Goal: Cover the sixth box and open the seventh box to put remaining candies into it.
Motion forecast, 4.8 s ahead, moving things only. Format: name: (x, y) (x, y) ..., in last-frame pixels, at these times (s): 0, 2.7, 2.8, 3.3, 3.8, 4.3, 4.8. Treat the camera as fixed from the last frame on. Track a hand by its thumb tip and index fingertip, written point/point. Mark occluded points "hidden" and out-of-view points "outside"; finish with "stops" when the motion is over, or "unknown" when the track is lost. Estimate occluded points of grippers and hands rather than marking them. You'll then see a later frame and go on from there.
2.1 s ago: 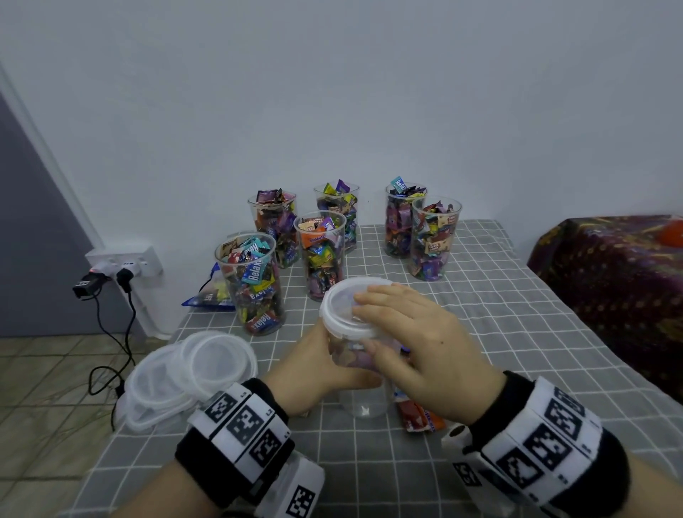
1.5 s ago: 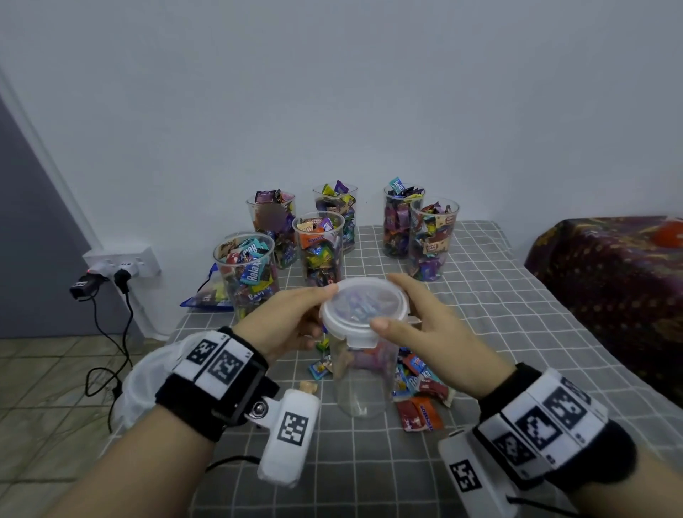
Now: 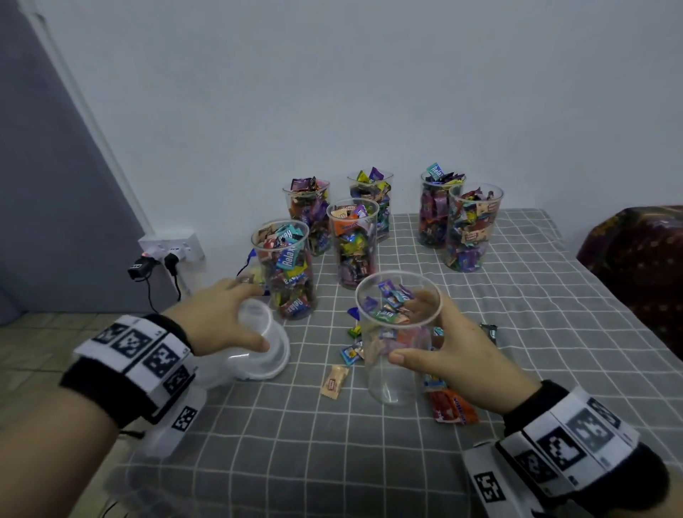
handful of candies with teal and beige wrappers: hidden hidden hidden hidden (361, 272) (351, 251) (351, 250)
handful of candies with blue and dark wrappers: hidden hidden hidden hidden (451, 319) (424, 240) (391, 292)
left hand: (278, 353)/(269, 290) (382, 333)/(388, 316) (379, 332)/(384, 323) (377, 322)/(378, 316) (376, 279)/(375, 274) (367, 255)/(369, 247) (367, 257)/(370, 248)
right hand: (389, 358)/(399, 291) (417, 357)/(398, 317) (419, 357)/(403, 320) (437, 358)/(422, 340) (451, 327)/(434, 317) (410, 263)/(408, 253) (383, 304)/(383, 299)

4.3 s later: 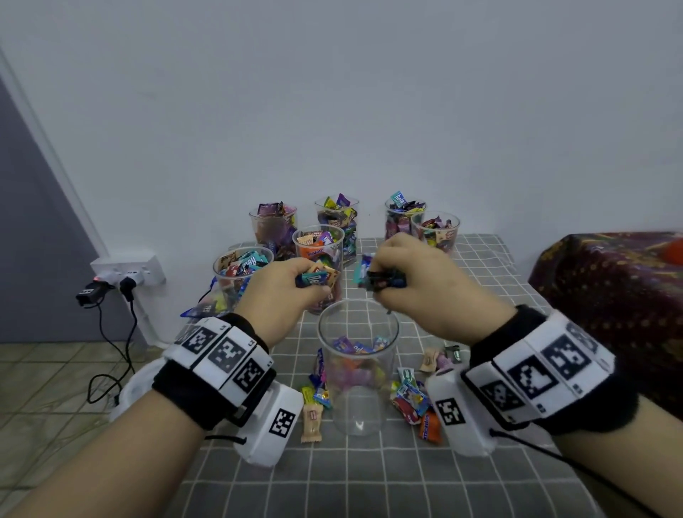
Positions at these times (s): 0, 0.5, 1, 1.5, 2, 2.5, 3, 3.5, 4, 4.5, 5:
clear plastic cup: (357, 370) (357, 370) (359, 369) (363, 371) (370, 378) stops
handful of candies with teal and beige wrappers: (316, 278) (315, 278) (327, 276) (359, 304) (365, 403) stops
handful of candies with blue and dark wrappers: (378, 277) (349, 326) (359, 423) (359, 423) (359, 423) (359, 423) hidden hidden hidden hidden hidden
handful of candies with beige wrapper: hidden hidden hidden hidden hidden hidden hidden (326, 391) (323, 377) (317, 346) (321, 317)
handful of mixed candies: hidden hidden hidden hidden hidden hidden hidden (419, 391) (429, 372) (437, 354) (399, 305)
left hand: (330, 284)/(332, 276) (330, 286)/(332, 278) (342, 288)/(345, 277) (375, 318)/(366, 308) (359, 290)/(370, 288) (333, 364)/(345, 341) (323, 418)/(342, 379) (316, 395)/(334, 386) (319, 378)/(327, 371) (330, 349)/(334, 341) (334, 321)/(338, 311)
right hand: (370, 293)/(368, 284) (344, 334)/(344, 330) (347, 352)/(368, 279) (346, 371)/(370, 298) (353, 388)/(383, 304) (430, 380)/(424, 318) (423, 435)/(399, 360) (423, 405)/(401, 383) (428, 378)/(418, 376) (437, 356)/(433, 363) (398, 296)/(391, 304)

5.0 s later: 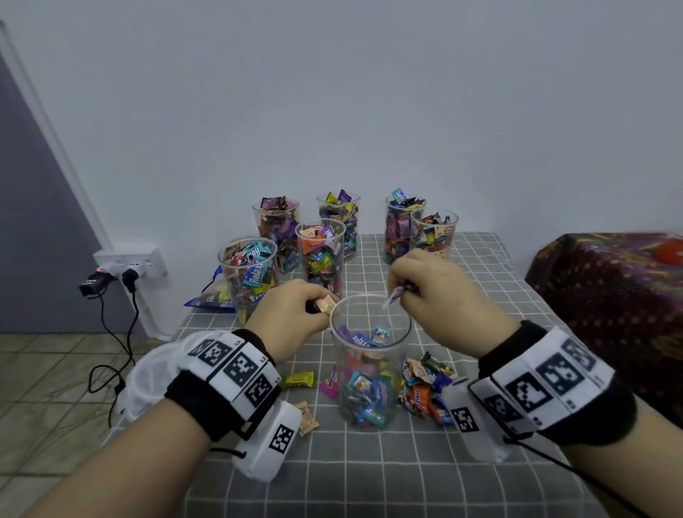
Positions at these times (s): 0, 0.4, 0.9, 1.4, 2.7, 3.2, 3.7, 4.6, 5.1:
handful of candies with beige wrapper: (323, 304) (321, 299) (313, 272) (374, 296) (370, 378) stops
handful of mixed candies: (398, 293) (380, 310) (368, 400) (368, 400) hidden hidden hidden hidden hidden
handful of candies with red wrapper: hidden hidden hidden hidden hidden hidden (413, 373) (435, 341) (396, 287)
handful of candies with pink and blue wrappers: hidden hidden hidden hidden hidden hidden hidden (326, 341) (322, 291)
left hand: (335, 309)/(339, 300) (331, 308)/(338, 295) (325, 283)/(334, 265) (378, 309)/(392, 282) (336, 388)/(352, 332) unknown
right hand: (397, 285)/(390, 292) (374, 311)/(360, 309) (368, 343)/(377, 282) (369, 357)/(370, 302) (413, 403)/(376, 331) unknown

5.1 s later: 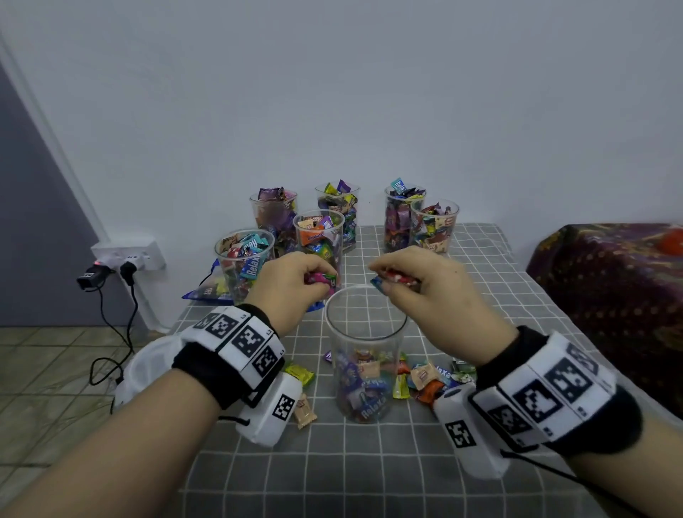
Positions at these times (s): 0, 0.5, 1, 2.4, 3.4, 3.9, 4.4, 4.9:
handful of candies with red wrapper: (395, 279) (372, 378) hidden hidden hidden hidden hidden hidden
handful of candies with pink and blue wrappers: (320, 283) (317, 280) (341, 264) hidden hidden hidden hidden hidden
handful of candies with purple wrapper: hidden hidden hidden hidden (321, 386) (323, 371) (310, 307) (312, 269)
handful of candies with orange wrapper: hidden hidden hidden hidden (414, 378) (419, 363) (426, 280) (366, 304)
left hand: (326, 281)/(336, 273) (323, 273)/(335, 267) (351, 261)/(365, 249) (326, 386)/(348, 363) (311, 388)/(336, 365) (306, 365)/(320, 365) (309, 303)/(314, 298) (311, 273)/(323, 266)
right hand: (380, 279)/(364, 266) (358, 292)/(359, 269) (357, 356)/(382, 280) (395, 383)/(375, 361) (420, 390)/(399, 370) (418, 360)/(403, 354) (417, 281)/(409, 278) (367, 312)/(353, 305)

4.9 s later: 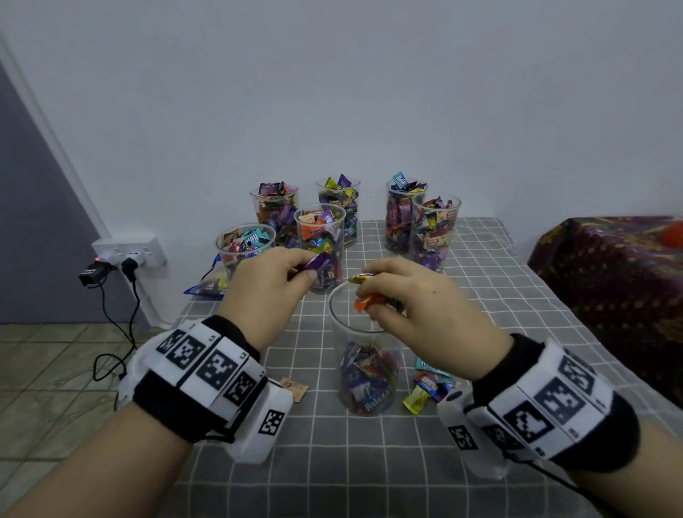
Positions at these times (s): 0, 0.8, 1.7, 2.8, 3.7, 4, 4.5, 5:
clear plastic cup: (368, 352) (370, 353) (397, 303) stops
pink and black wrapped candy: hidden hidden (362, 345) (359, 358) (345, 378) (343, 371) (346, 364) (348, 362)
handful of candies with purple wrapper: (314, 263) (382, 269) hidden (407, 301) (407, 301) (407, 301) hidden hidden
handful of candies with orange wrapper: (368, 297) (353, 358) hidden hidden hidden hidden hidden hidden
handful of candies with blue and teal wrappers: (434, 381) (434, 381) (434, 381) (453, 399) (453, 393) (465, 299) (407, 244) (398, 308)
left hand: (313, 267)/(325, 260) (382, 276)/(400, 260) (301, 390)/(314, 377) (348, 357)/(367, 342) (334, 366)/(346, 370) (340, 365)/(343, 359) (338, 350)/(348, 350) (341, 349)/(350, 349)
right hand: (370, 305)/(355, 299) (361, 357)/(373, 287) (386, 300)/(413, 258) (441, 392)/(412, 357) (447, 390)/(440, 381) (451, 303)/(453, 295) (396, 246)/(394, 235) (424, 244)/(421, 243)

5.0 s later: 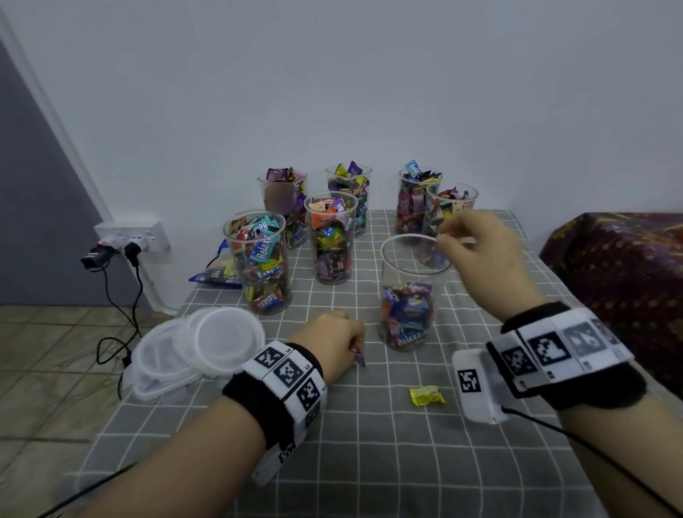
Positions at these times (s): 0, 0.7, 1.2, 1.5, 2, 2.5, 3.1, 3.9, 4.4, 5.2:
clear plastic cup: (411, 294) (411, 294) (411, 294) (411, 294) (411, 294) (411, 294) (381, 282) (363, 272) (362, 266) (363, 273)
blue zip bag of candies: (218, 270) (218, 270) (218, 270) (218, 270) (218, 270) (218, 270) (218, 270) (219, 266) (208, 219) (180, 101)
yellow wrapped candy: (427, 396) (427, 396) (429, 400) (441, 339) (411, 259) hidden hidden hidden hidden hidden
pink and black wrapped candy: (359, 357) (359, 357) (360, 355) (351, 326) (361, 263) hidden hidden hidden hidden hidden
left hand: (352, 343)/(360, 343) (352, 345)/(362, 346) (353, 343)/(363, 343) (344, 321)/(357, 319) (348, 268)/(369, 262) (400, 229)/(414, 221) (355, 193)/(371, 183) (219, 237)/(214, 245) unknown
right hand: (444, 236)/(440, 236) (425, 370)/(444, 362) (421, 392)/(419, 382) (435, 335)/(437, 328) (417, 243)/(417, 227) (395, 278)/(429, 235) (363, 264)/(401, 227) (346, 257)/(381, 222) stops

